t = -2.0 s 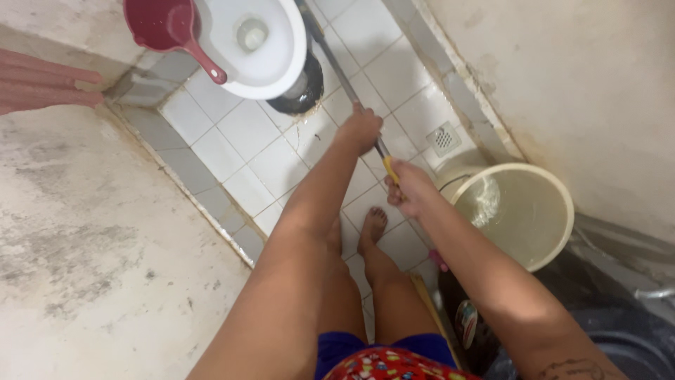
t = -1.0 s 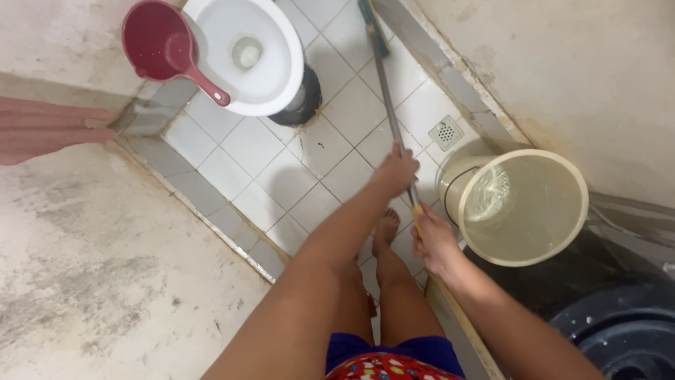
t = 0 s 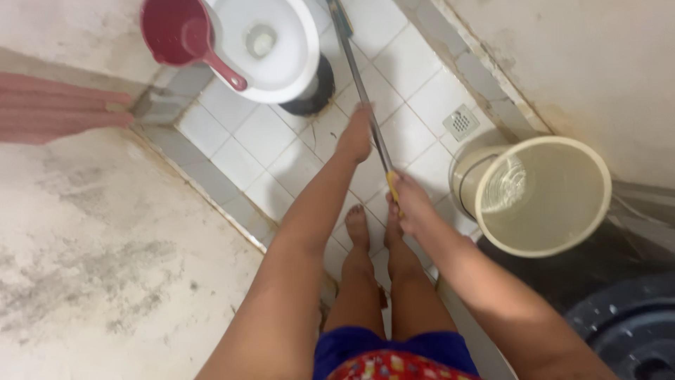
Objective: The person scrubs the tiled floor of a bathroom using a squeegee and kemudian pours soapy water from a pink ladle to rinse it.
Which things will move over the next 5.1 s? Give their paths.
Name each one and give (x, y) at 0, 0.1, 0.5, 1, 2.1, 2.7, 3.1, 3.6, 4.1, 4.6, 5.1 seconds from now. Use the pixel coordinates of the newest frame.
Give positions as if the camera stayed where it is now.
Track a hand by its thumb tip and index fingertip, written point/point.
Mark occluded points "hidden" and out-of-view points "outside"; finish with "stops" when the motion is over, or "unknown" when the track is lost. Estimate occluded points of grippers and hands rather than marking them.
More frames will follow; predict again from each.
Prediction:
long-handled squeegee with teal head and yellow grip: (363, 97) (364, 108) (363, 113) (364, 104) (370, 89) (397, 108) (396, 111) (391, 102) (368, 70) (344, 120) (354, 138)
pink plastic ladle: (181, 34) (181, 34) (186, 39) (220, 32) (483, 97) (537, 187) (507, 178) (571, 172) (498, 57) (547, 78) (484, 63)
left hand: (361, 136)/(366, 108) (336, 127)/(326, 107) (244, 75)/(221, 86) (261, 72)/(255, 69) (397, 137)/(385, 126) (404, 158)/(404, 153) (403, 156)/(400, 149) (402, 164)/(385, 151) (374, 111)/(375, 114) (345, 189)/(344, 196) (349, 202)/(344, 207)
right hand: (396, 176)/(390, 170) (397, 188)/(391, 180) (391, 203)/(393, 190) (394, 184)/(401, 162) (439, 143)/(435, 138) (512, 208)/(512, 210) (486, 198)/(486, 198) (525, 227)/(532, 222) (471, 112)/(477, 106) (525, 172)/(532, 162) (474, 142)/(480, 132)

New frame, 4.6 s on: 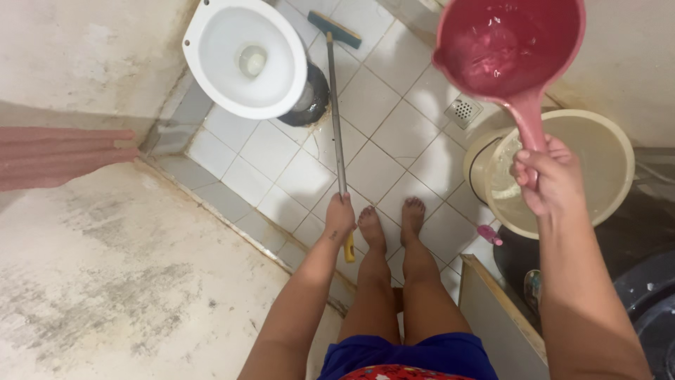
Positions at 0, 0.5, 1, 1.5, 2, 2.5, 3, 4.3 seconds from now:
long-handled squeegee with teal head and yellow grip: (336, 127) (350, 142) (323, 183) (353, 164) (348, 166) (318, 278) (276, 274) (259, 285)
pink plastic ladle: (512, 55) (448, 49) (502, 84) (451, 96) (422, 100) (425, 141) (365, 175) (345, 172)
left hand: (346, 194)/(347, 201) (354, 207)/(350, 212) (319, 256)/(317, 265) (342, 227)/(340, 237) (350, 237)/(351, 243) (332, 379)/outside (294, 327)/(288, 324) (281, 337)/(278, 341)
right hand: (520, 152)/(526, 141) (464, 129)/(469, 118) (512, 172)/(516, 161) (463, 174)/(466, 163) (447, 154)/(449, 148) (467, 198)/(469, 191) (411, 216)/(412, 211) (396, 205)/(396, 197)

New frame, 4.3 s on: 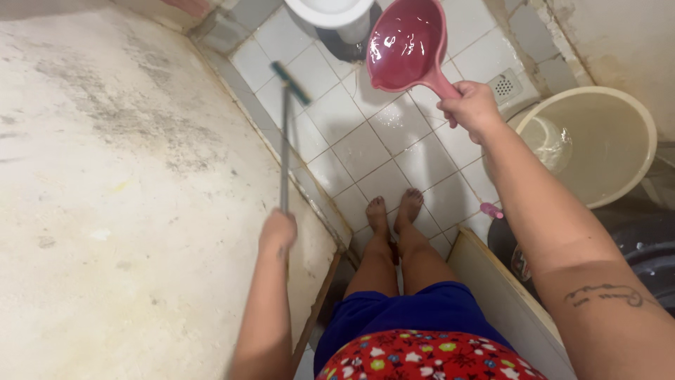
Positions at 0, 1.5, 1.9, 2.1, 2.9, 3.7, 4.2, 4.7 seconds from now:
long-handled squeegee with teal head and yellow grip: (285, 160) (467, 133) (485, 130) (491, 125) (479, 119) (381, 145) (344, 112) (332, 106)
pink plastic ladle: (409, 49) outside outside outside (639, 279) stops
left hand: (292, 211)/(286, 218) (443, 172)/(434, 182) (458, 166)/(450, 175) (468, 160)/(460, 170) (456, 156)/(455, 163) (417, 181)/(413, 171) (398, 138)/(388, 135) (386, 119)/(377, 118)
right hand: (440, 104)/(441, 99) (597, 282)/(608, 286) (622, 268)/(624, 270) (641, 267)/(636, 270) (454, 187)/(464, 169) (449, 206)/(438, 187) (408, 154)/(399, 144) (394, 140)/(386, 132)

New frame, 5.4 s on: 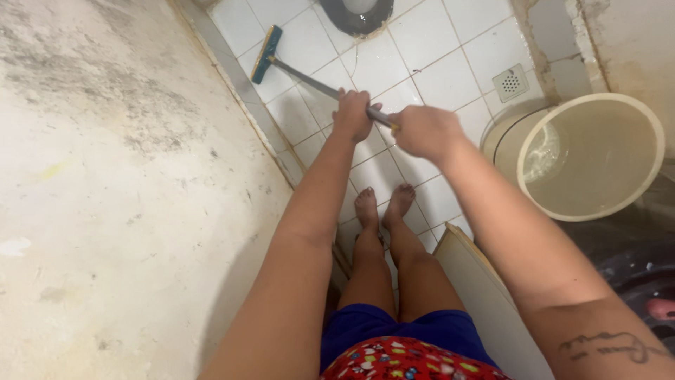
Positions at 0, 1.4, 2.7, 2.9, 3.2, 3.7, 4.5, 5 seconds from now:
long-handled squeegee with teal head and yellow grip: (325, 90) (331, 128) (337, 91) (346, 105) (348, 130) (383, 131) (386, 169) (385, 154)
left hand: (385, 105)/(375, 109) (390, 132)/(378, 139) (382, 126)/(378, 113) (391, 141)/(389, 128) (395, 168)/(391, 160) (441, 160)/(438, 149) (454, 167)/(438, 155) (444, 156)/(445, 156)
right hand: (406, 132)/(401, 129) (415, 174)/(403, 164) (393, 166)/(390, 149) (406, 184)/(402, 168) (408, 211)/(402, 190) (465, 198)/(461, 180) (496, 159)/(521, 149) (487, 187)/(498, 168)

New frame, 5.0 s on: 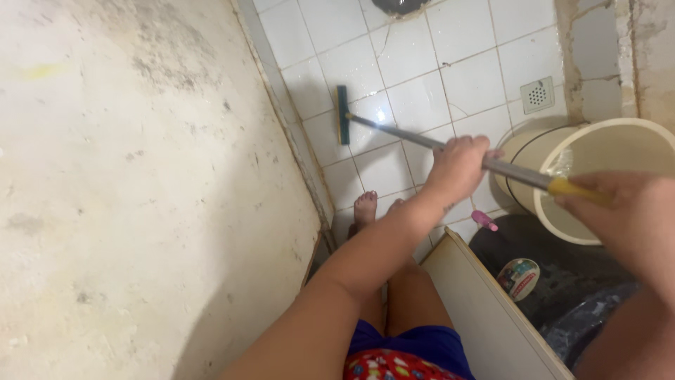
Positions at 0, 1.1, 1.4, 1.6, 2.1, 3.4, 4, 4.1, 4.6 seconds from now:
long-handled squeegee with teal head and yellow grip: (424, 140) (387, 89) (403, 81) (375, 75) (397, 100) (407, 101) (441, 122) (415, 101) (449, 132)
left hand: (485, 154)/(485, 155) (455, 86)/(440, 93) (470, 68)/(460, 76) (439, 61)/(424, 74) (454, 90)/(438, 101) (441, 129)/(439, 117) (485, 156)/(468, 145) (455, 129)/(439, 118) (506, 160)/(482, 150)
right hand: (547, 192)/(561, 174) (499, 128)/(516, 113) (527, 106)/(546, 92) (493, 100)/(509, 82) (503, 133)/(517, 126) (477, 183)/(481, 184) (530, 214)/(537, 214) (493, 183)/(496, 194) (556, 213)/(559, 200)

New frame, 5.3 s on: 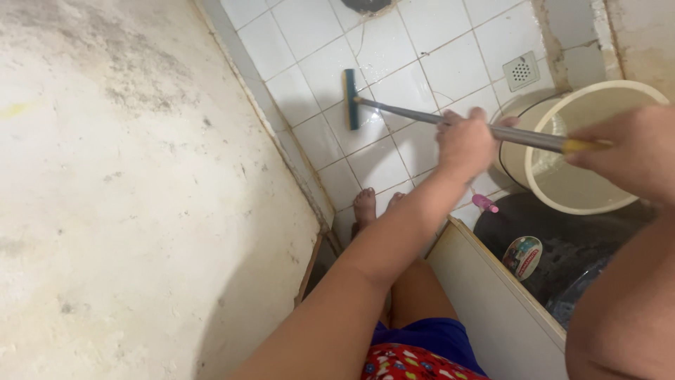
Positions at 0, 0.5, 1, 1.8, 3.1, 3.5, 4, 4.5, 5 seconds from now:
long-handled squeegee with teal head and yellow grip: (432, 118) (435, 103) (354, 81) (349, 107) (462, 149) (453, 131) (420, 110) (602, 77) (509, 71)
left hand: (499, 122)/(470, 118) (507, 102)/(480, 101) (393, 109)/(384, 103) (383, 155)/(372, 139) (472, 192)/(472, 181) (464, 176)/(463, 159) (448, 111)/(426, 111) (636, 93)/(619, 89) (515, 82)/(509, 81)
right hand: (558, 158)/(563, 132) (543, 146)/(549, 133) (422, 155)/(425, 154) (407, 198)/(402, 204) (505, 253)/(494, 249) (493, 251)/(481, 242) (540, 106)/(550, 111) outside (643, 80)/(666, 80)

